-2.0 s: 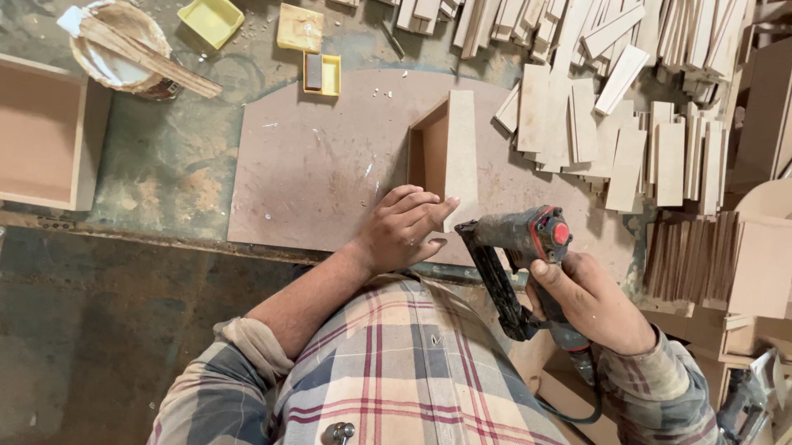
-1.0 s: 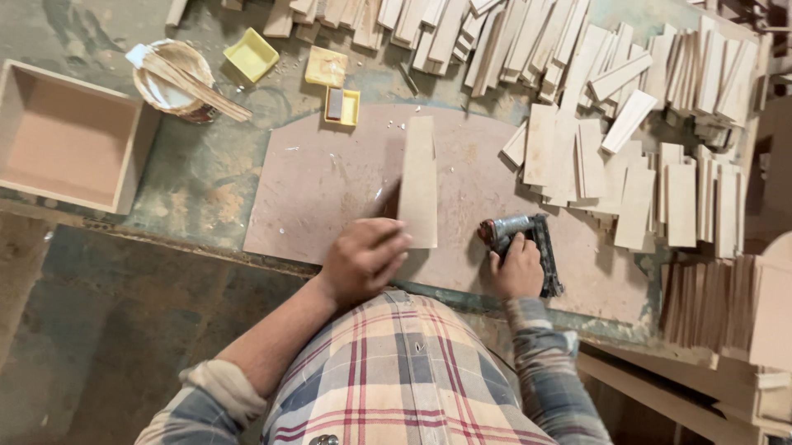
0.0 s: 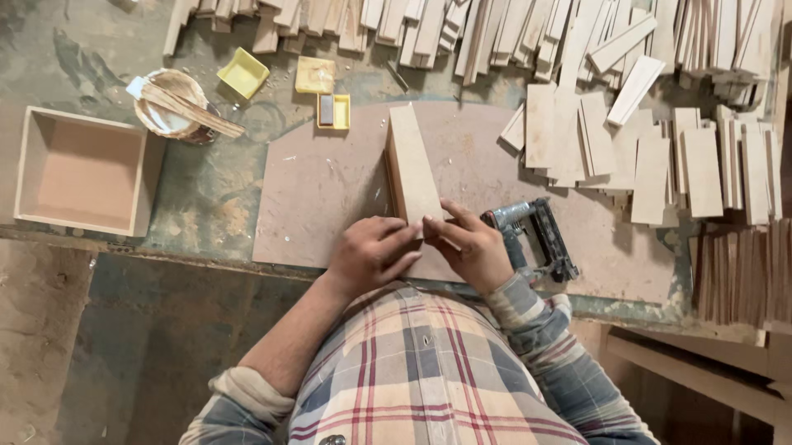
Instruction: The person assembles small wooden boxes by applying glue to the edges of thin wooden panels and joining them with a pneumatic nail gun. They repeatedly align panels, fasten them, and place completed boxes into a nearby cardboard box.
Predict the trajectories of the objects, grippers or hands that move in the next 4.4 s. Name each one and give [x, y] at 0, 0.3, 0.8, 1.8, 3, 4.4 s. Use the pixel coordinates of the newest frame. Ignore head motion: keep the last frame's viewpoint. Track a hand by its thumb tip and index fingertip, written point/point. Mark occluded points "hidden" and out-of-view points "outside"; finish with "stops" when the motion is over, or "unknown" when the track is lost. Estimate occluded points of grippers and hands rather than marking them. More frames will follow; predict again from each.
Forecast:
grey pneumatic nail gun with red cap: [530, 239] [530, 239] [527, 251] [498, 259] [483, 257] [521, 232]
shallow square wooden box lid: [411, 173] [411, 175] [408, 174] [405, 175] [404, 171] [426, 204]
left hand: [413, 253]/[413, 224] [421, 238]/[417, 239] [418, 239]/[416, 237] [422, 240]/[421, 240] [417, 240]/[426, 211] [418, 189]/[447, 179]
right hand: [432, 236]/[426, 216] [478, 242]/[490, 215] [542, 233]/[529, 257] [526, 251]/[527, 292] [511, 250]/[514, 287] [438, 252]/[449, 224]

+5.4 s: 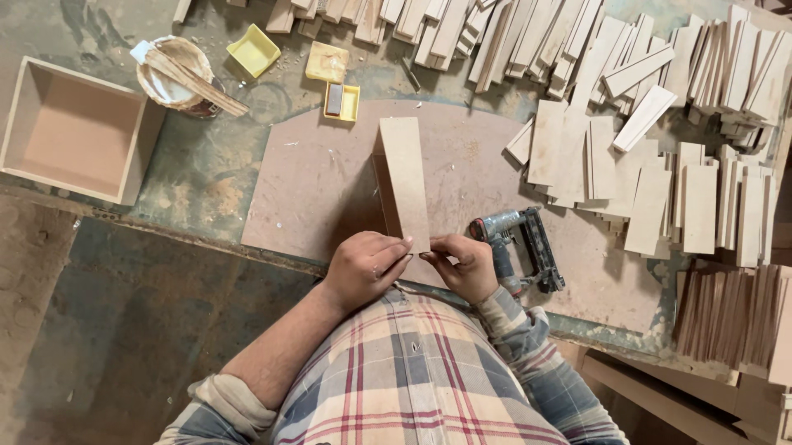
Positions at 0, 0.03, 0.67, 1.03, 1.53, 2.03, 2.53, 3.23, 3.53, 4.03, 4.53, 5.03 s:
grey pneumatic nail gun with red cap: [517, 246] [517, 246] [507, 244] [506, 273] [489, 277] [489, 277] [489, 276] [537, 267] [524, 240] [522, 247] stops
shallow square wooden box lid: [400, 185] [400, 186] [400, 187] [397, 183] [399, 178] [399, 178] [400, 177] [394, 180] [353, 197] [418, 175] [406, 168] [398, 177]
left hand: [408, 256]/[410, 244] [408, 256]/[410, 244] [411, 256]/[410, 247] [411, 253]/[410, 245] [414, 253]/[414, 243] [418, 249]/[418, 243] [417, 246]/[422, 233] [409, 255]/[405, 221] [359, 233]/[309, 183] [384, 214]/[378, 178] [403, 245]/[407, 226] [394, 249]/[395, 232]
right hand: [425, 253]/[432, 243] [425, 253]/[431, 243] [500, 258]/[523, 246] [515, 257]/[508, 283] [502, 272]/[517, 315] [504, 277]/[519, 320] [505, 276]/[514, 314] [546, 263]/[547, 286] [501, 251]/[521, 232] [437, 244]/[440, 219] [418, 241]/[415, 221] [446, 243]/[456, 209]

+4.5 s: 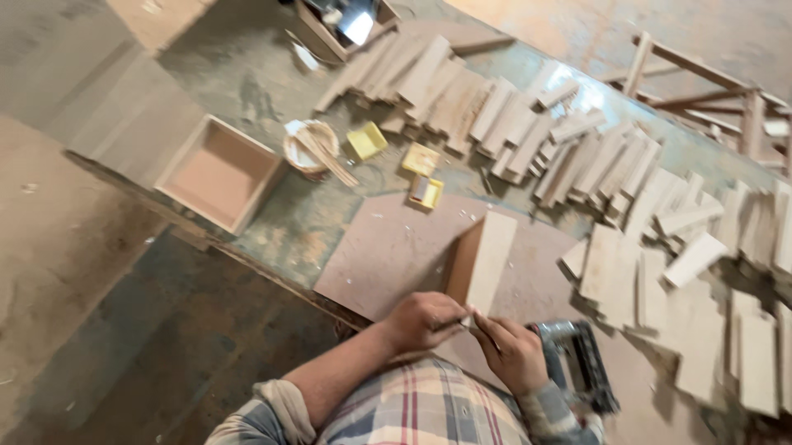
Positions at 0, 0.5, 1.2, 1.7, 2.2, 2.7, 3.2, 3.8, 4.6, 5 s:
grey pneumatic nail gun with red cap: [570, 362] [570, 362] [536, 390] [556, 376] [541, 373] [541, 375] [533, 371] [535, 373] [549, 358] [569, 366]
shallow square wooden box lid: [479, 266] [472, 271] [475, 278] [482, 278] [482, 280] [483, 284] [484, 281] [486, 281] [487, 283] [484, 288]
left hand: [464, 330]/[470, 314] [455, 331]/[459, 317] [468, 339]/[463, 323] [469, 343]/[473, 321] [471, 345]/[477, 326] [470, 352]/[478, 328] [473, 346]/[480, 333] [476, 346]/[480, 339] [473, 341]/[476, 328] [470, 345]/[473, 333]
right hand: [475, 330]/[477, 312] [492, 344]/[506, 314] [538, 386]/[537, 406] [568, 385]/[567, 424] [550, 382]/[557, 421] [549, 387]/[560, 426] [543, 378]/[553, 420] [543, 378]/[558, 424] [503, 365]/[533, 347] [473, 353]/[481, 341]

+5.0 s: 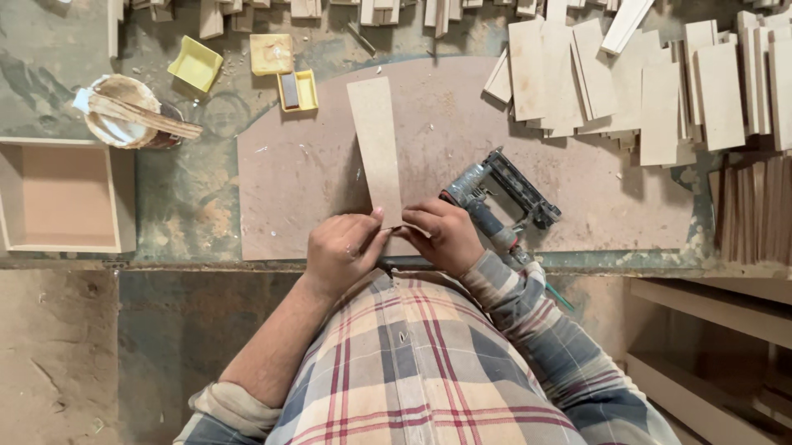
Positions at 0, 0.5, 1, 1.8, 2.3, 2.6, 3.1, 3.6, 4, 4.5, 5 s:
grey pneumatic nail gun with red cap: [497, 201] [497, 201] [497, 201] [494, 190] [501, 211] [468, 244] [453, 241] [448, 246] [442, 247] [441, 251] [434, 247]
shallow square wooden box lid: [375, 153] [378, 150] [378, 149] [373, 149] [368, 152] [365, 148] [360, 146] [359, 145] [364, 144] stops
left hand: [385, 229]/[379, 216] [390, 228]/[385, 216] [388, 226]/[386, 210] [395, 224]/[383, 212] [387, 234]/[379, 218] [381, 227]/[380, 212] [378, 224]/[379, 213] [375, 219]/[382, 214] [376, 220]/[387, 213] [390, 222]/[389, 195] [391, 216]/[390, 196]
right hand: [397, 230]/[401, 213] [407, 225]/[408, 215] [408, 229]/[408, 212] [451, 212]/[463, 184] [505, 196]/[509, 215] [483, 247]/[509, 277] [452, 243]/[499, 277] [459, 244]/[491, 280] [455, 243]/[487, 281] [460, 246]/[488, 284] [457, 244]/[484, 277]

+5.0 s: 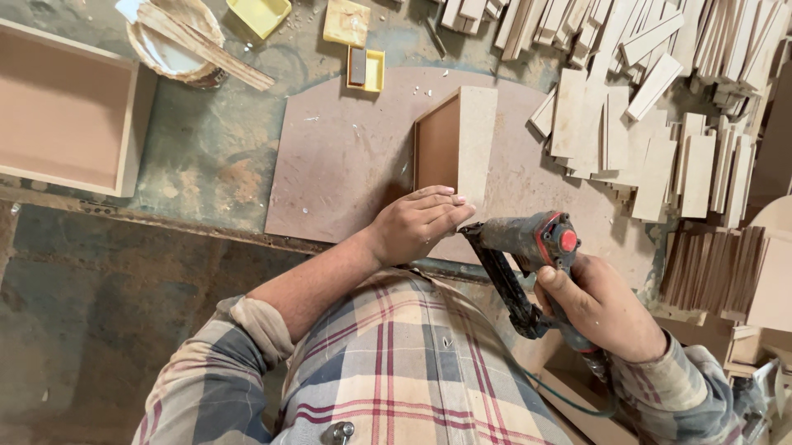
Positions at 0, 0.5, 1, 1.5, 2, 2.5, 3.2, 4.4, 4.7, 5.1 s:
grey pneumatic nail gun with red cap: [527, 268] [559, 209] [524, 224] stops
shallow square wooden box lid: [454, 151] [467, 175] [338, 356] outside outside outside outside hidden hidden hidden
wide thin wooden panel: [653, 178] [653, 178] hidden hidden hidden hidden hidden [639, 199] [593, 281] [509, 132]
narrow thin wooden strip: hidden hidden hidden hidden hidden hidden hidden hidden [469, 13] [466, 153]
left hand: [457, 230]/[469, 211] [478, 210]/[454, 129] [301, 296]/[276, 246] outside [64, 135]/[15, 147] [43, 149]/[9, 143] [36, 163]/[27, 163] [484, 184]/[478, 167] [476, 67]/[455, 36] [442, 165]/[446, 156]
right hand: [541, 269]/[552, 303] [528, 220]/[555, 198] [415, 231]/[401, 215] [153, 190]/[117, 194] [77, 65]/outside [126, 23]/[139, 19] [62, 34]/[70, 2] [609, 235]/[639, 231] [551, 294]/[559, 265] [468, 179]/[482, 138]

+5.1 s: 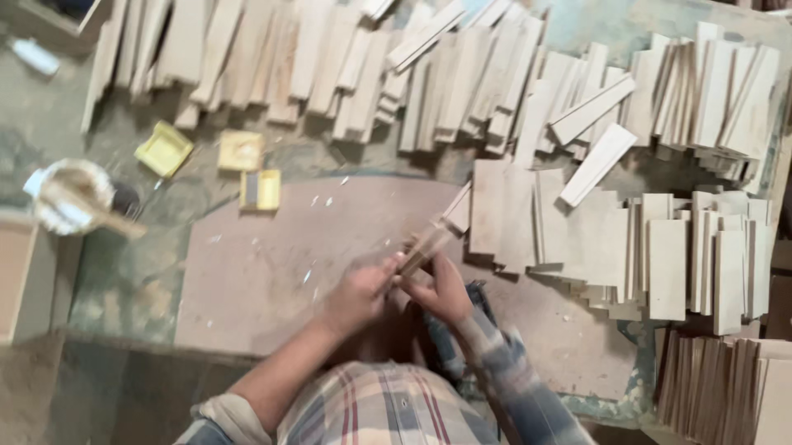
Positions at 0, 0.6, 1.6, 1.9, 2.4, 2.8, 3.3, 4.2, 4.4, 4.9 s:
wide thin wooden panel: [428, 245] [342, 299] [346, 322] [348, 324] [352, 319] [350, 319] [368, 314] [381, 353] [354, 366] [330, 397]
narrow thin wooden strip: [406, 257] [323, 302] [338, 315] [341, 319] [346, 313] [344, 314] [365, 301] [376, 340] [351, 353] [329, 383]
left hand: [382, 272]/[387, 262] [325, 309]/[317, 291] [320, 329]/[327, 308] [320, 335]/[328, 312] [320, 329]/[333, 306] [320, 328]/[329, 303] [327, 344]/[319, 312] [331, 375]/[336, 349] [319, 371]/[326, 347] [301, 396]/[314, 373]
right hand: [402, 287]/[421, 242] [341, 329]/[328, 288] [341, 338]/[335, 307] [348, 338]/[339, 303] [347, 327]/[349, 306] [343, 327]/[347, 322] [366, 311]/[367, 301] [367, 353]/[366, 333] [370, 372]/[377, 322] [371, 408]/[370, 367]

